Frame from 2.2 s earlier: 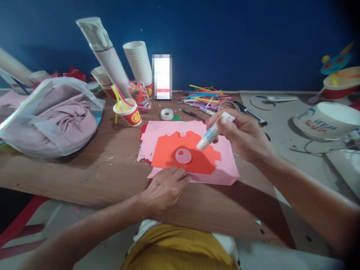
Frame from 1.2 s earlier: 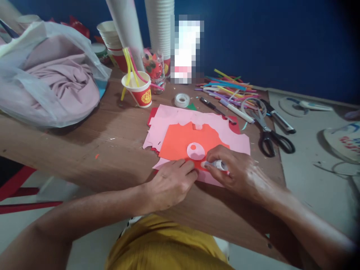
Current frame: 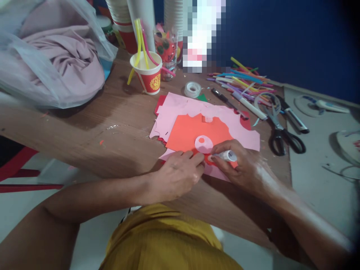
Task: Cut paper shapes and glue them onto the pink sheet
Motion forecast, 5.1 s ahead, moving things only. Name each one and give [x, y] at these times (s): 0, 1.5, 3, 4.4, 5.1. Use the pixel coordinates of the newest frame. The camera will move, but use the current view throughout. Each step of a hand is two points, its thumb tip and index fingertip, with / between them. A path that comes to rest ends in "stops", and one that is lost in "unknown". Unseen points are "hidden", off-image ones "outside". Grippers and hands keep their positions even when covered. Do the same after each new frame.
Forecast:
white glue tube: [224, 156] [224, 155] [222, 157] [252, 152] [251, 146]
small orange paper oval: [207, 159] [208, 159] [206, 158] [234, 154] [222, 145]
left hand: [194, 171]/[198, 171] [195, 171]/[198, 171] [196, 172]/[196, 171] [232, 170]/[236, 168] [221, 153]/[217, 156]
right hand: [215, 159]/[217, 153] [215, 157]/[216, 153] [214, 161]/[214, 156] [253, 143]/[247, 147] [255, 133]/[249, 138]

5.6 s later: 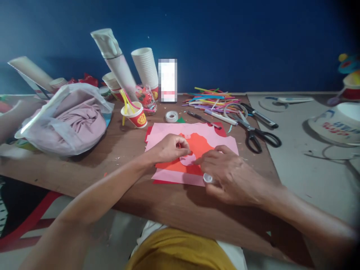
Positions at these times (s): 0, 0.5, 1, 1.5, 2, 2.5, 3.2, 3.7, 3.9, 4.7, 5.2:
white glue tube: [208, 178] [201, 172] [200, 172] [199, 172] [199, 171] [196, 171] [195, 170] [195, 169] [195, 169] [195, 170] [209, 155]
left hand: [192, 152]/[189, 153] [190, 155]/[189, 157] [191, 156]/[187, 156] [190, 154]/[187, 155] [190, 155]/[188, 153] [184, 147]/[191, 150] [183, 171]/[188, 166] [183, 172]/[187, 168] [184, 172]/[186, 168] [184, 174]/[188, 168] [184, 173]/[191, 166]
right hand: [209, 179]/[209, 180] [203, 175]/[202, 175] [202, 175]/[200, 174] [201, 175]/[199, 175] [202, 172]/[197, 170] [201, 172]/[196, 169] [200, 172]/[196, 170] [201, 172]/[197, 170] [200, 171]/[197, 170] [201, 172]/[196, 168] [209, 161]/[200, 160]

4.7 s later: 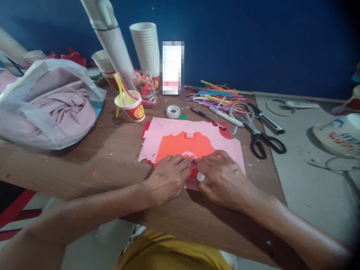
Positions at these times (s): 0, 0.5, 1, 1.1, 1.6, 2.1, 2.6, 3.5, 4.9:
white glue tube: [201, 177] [224, 165] [251, 156] [269, 156] [238, 145] [231, 147] stops
pink paper circle: [189, 157] [189, 157] [189, 157] [189, 157] [189, 157] [189, 157] [189, 157] [188, 160] [194, 165]
left hand: [185, 178]/[189, 172] [185, 177]/[193, 169] [181, 169]/[191, 166] [179, 162]/[187, 159] [183, 157]/[179, 156] [186, 157]/[180, 156] [185, 158]/[181, 156] [185, 158]/[182, 156] [190, 164]/[183, 164]
right hand: [205, 178]/[198, 172] [217, 169]/[206, 165] [244, 141]/[241, 148] [262, 129]/[249, 142] [248, 148]/[243, 147] [238, 151]/[235, 145] [201, 164]/[203, 153] [189, 165]/[190, 156] [192, 163]/[199, 164]

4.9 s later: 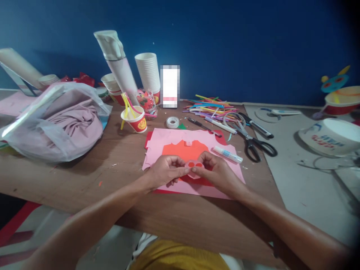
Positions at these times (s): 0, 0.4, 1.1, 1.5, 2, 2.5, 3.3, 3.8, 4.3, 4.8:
right hand: [193, 167]/[199, 168] [195, 164]/[199, 169] [192, 167]/[199, 173] [192, 168]/[199, 174] [193, 169]/[199, 174] [191, 168]/[198, 174] [193, 165]/[197, 174] [192, 166]/[200, 174] [193, 166]/[197, 174] [195, 164]/[192, 166]

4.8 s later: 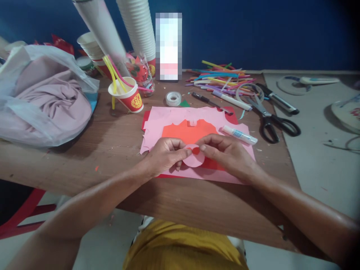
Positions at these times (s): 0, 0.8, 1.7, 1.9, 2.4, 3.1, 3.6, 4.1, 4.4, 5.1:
right hand: [199, 147]/[196, 149] [200, 147]/[198, 156] [198, 152]/[200, 161] [201, 147]/[196, 149] [204, 151]/[201, 153] [201, 150]/[203, 157] [201, 149]/[199, 156] [200, 150]/[199, 156] [201, 147]/[199, 155] [200, 144]/[206, 156]

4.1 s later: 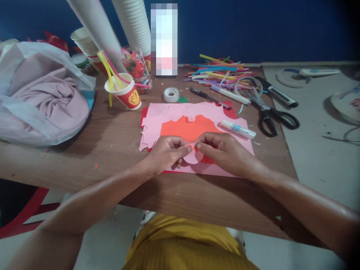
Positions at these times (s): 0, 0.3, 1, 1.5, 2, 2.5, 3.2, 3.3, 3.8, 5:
pink paper circle: [193, 154] [193, 152] [194, 148] [190, 148] [187, 145] stops
small orange paper oval: [196, 148] [196, 145] [197, 141] [192, 140] stops
left hand: [193, 149]/[188, 154] [193, 146]/[186, 153] [194, 145]/[189, 147] [191, 141]/[187, 149] [186, 136]/[188, 141] [186, 135]/[188, 142] [188, 136]/[190, 140] stops
right hand: [199, 145]/[197, 151] [199, 142]/[197, 150] [198, 139]/[205, 151] [202, 136]/[197, 134] [203, 146]/[193, 141] [202, 143]/[192, 142] [202, 145]/[191, 143] [201, 146]/[191, 144] [201, 145]/[191, 146] [200, 146]/[191, 147]

